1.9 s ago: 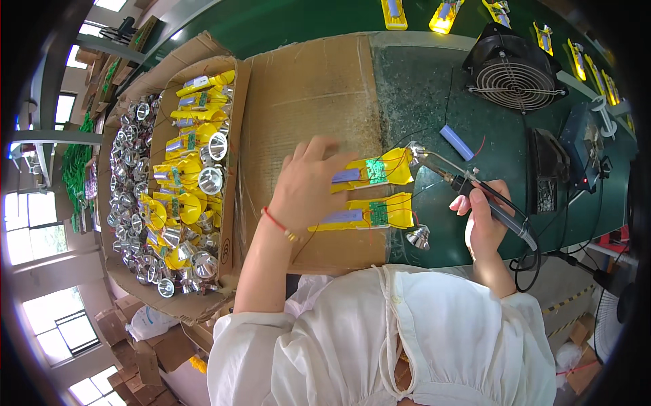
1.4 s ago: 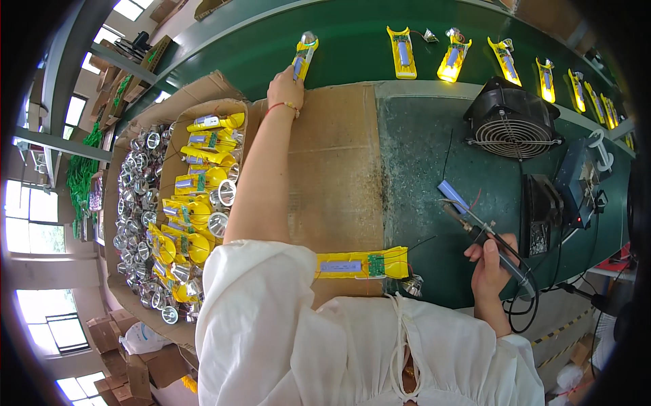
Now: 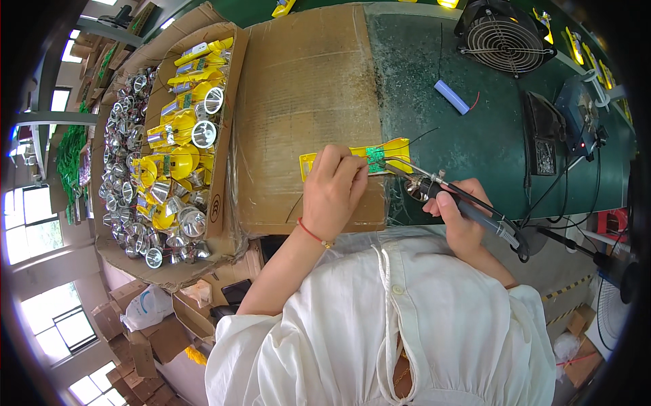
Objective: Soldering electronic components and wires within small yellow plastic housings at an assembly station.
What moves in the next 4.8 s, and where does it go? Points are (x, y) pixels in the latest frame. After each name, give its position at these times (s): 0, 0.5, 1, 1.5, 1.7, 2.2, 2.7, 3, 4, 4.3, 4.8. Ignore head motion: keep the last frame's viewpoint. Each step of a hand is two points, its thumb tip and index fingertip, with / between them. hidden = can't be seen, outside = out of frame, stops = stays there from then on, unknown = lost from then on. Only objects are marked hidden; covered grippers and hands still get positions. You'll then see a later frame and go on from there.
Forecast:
soldering iron with solder feeder: (456, 203) (455, 204) (456, 203) (462, 200) (464, 199) (484, 194) (476, 206) (466, 205) (461, 201) (465, 200) (501, 174)
left hand: (361, 166)/(361, 162) (362, 169)/(360, 166) (361, 168)/(358, 166) (363, 166)/(358, 165) (360, 167)/(356, 166) (335, 207)/(338, 201) (323, 179)/(322, 166) (351, 171)/(353, 164) (357, 174)/(358, 172) (356, 172)/(356, 172) (334, 173)/(336, 138)
right hand: (440, 193)/(445, 188) (438, 193)/(444, 190) (440, 193)/(445, 190) (452, 191)/(457, 188) (453, 189)/(458, 185) (469, 181)/(468, 177) (459, 194)/(462, 191) (451, 199)/(455, 193) (441, 195)/(447, 191) (449, 191)/(454, 188) (492, 162)/(493, 162)

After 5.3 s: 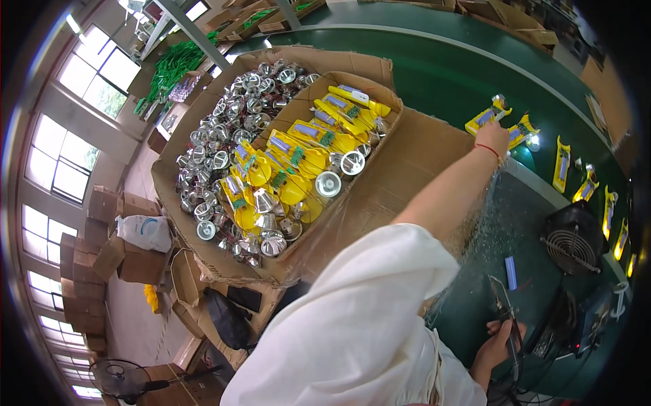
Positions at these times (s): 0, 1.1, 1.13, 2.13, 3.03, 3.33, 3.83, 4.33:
soldering iron with solder feeder: (510, 325) (512, 323) (511, 322) (515, 341) (509, 333) (503, 325) (495, 307) (492, 304)
yellow housing with battery and circuit board: hidden hidden hidden (444, 228) (452, 238) stops
yellow housing with battery and circuit board: hidden hidden hidden (425, 248) (406, 263) stops
yellow housing with battery and circuit board: hidden hidden hidden (424, 289) (439, 303) stops
left hand: (504, 151)/(497, 137) (259, 200)/(272, 172) (258, 199)/(270, 172) (445, 285)/(470, 264) (451, 241)/(457, 222) (458, 241)/(463, 238) (453, 243)/(454, 238) (452, 246)/(452, 243)
right hand: (510, 319)/(507, 321) (512, 315)/(509, 316) (511, 314)/(508, 315) (518, 333)/(515, 332) (509, 323)/(511, 322) (502, 314)/(505, 312) (488, 293)/(493, 292) (486, 290)/(490, 290)

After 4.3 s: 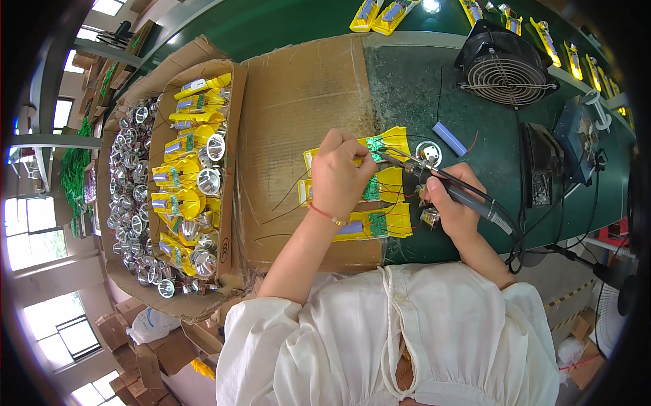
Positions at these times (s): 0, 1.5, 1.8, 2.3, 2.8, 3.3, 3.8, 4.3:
soldering iron with solder feeder: (450, 189) (475, 199) (471, 195) (460, 185) (461, 177) (459, 178) (472, 180) (489, 181)
left hand: (366, 156)/(364, 153) (312, 157)/(309, 144) (355, 147)/(353, 144) (359, 159)/(359, 156) (362, 161)/(360, 159) (363, 163)/(361, 162) (362, 160)/(360, 159) (355, 132)/(348, 110)
right hand: (432, 178)/(437, 175) (464, 188)/(468, 185) (457, 186)/(461, 182) (443, 178)/(448, 174) (444, 168)/(447, 167) (442, 168)/(446, 168) (459, 168)/(461, 170) (478, 164)/(480, 170)

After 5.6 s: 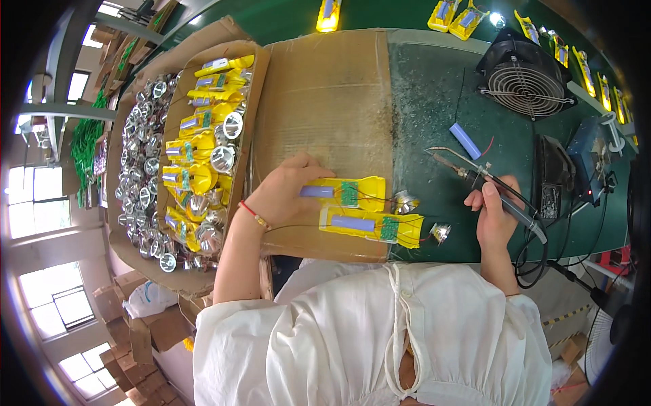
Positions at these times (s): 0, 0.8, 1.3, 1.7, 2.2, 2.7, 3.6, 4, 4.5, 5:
soldering iron with solder feeder: (495, 195) (452, 206) (444, 201) (446, 202) (447, 204) (443, 201) (441, 202) (450, 206) (535, 236) (460, 229)
yellow housing with battery and circuit board: (337, 192) (353, 165) stops
left hand: (317, 202)/(331, 172) (359, 168)/(357, 163) (358, 169)/(356, 167) (358, 169)/(355, 168) (358, 169)/(355, 166) (357, 166)/(354, 164) (358, 169)/(355, 166) (357, 169)/(354, 167) (356, 166)/(354, 163) (352, 170)/(351, 164)
right hand: (489, 180)/(487, 182) (440, 195)/(445, 193) (426, 190)/(431, 188) (433, 193)/(439, 190) (431, 196)/(436, 192) (423, 193)/(430, 191) (424, 192)/(430, 191) (434, 197)/(440, 195) (535, 229)/(539, 222) (445, 224)/(453, 216)

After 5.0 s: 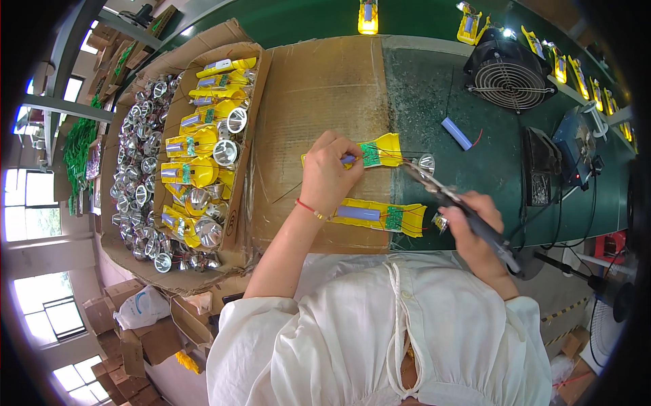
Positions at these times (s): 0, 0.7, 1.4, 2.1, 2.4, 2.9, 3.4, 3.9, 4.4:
soldering iron with solder feeder: (464, 212) (441, 194) (445, 192) (444, 191) (441, 192) (441, 193) (447, 192) (452, 193) (461, 195)
left hand: (356, 159)/(356, 154) (301, 184)/(297, 182) (290, 167)/(289, 158) (364, 162)/(363, 157) (358, 159)/(357, 155) stops
right hand: (449, 207)/(456, 200) (427, 187)/(434, 183) (428, 186)/(434, 183) (428, 185)/(435, 181) (427, 185)/(433, 181) (426, 186)/(433, 182) (430, 185)/(435, 182) (438, 184)/(444, 183) (448, 187)/(452, 184)

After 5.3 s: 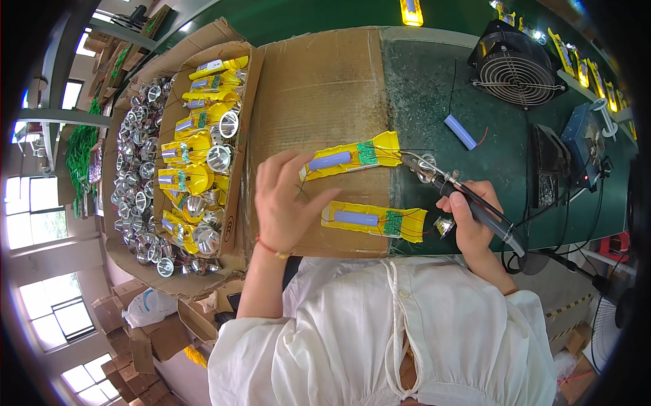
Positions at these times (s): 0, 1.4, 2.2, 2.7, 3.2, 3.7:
soldering iron with solder feeder: (467, 198) (477, 164) (445, 188) (452, 188) (465, 193) (474, 198)
left hand: (328, 185)/(312, 154) (351, 159)/(348, 154) (352, 162)/(352, 156) (353, 161)/(351, 155) (353, 160)/(351, 155) (306, 201)/(290, 170)
right hand: (454, 193)/(458, 188) (460, 155)/(465, 148) (426, 177)/(430, 176) (437, 177)/(441, 174) (449, 181)/(452, 178) (461, 188)/(464, 184)

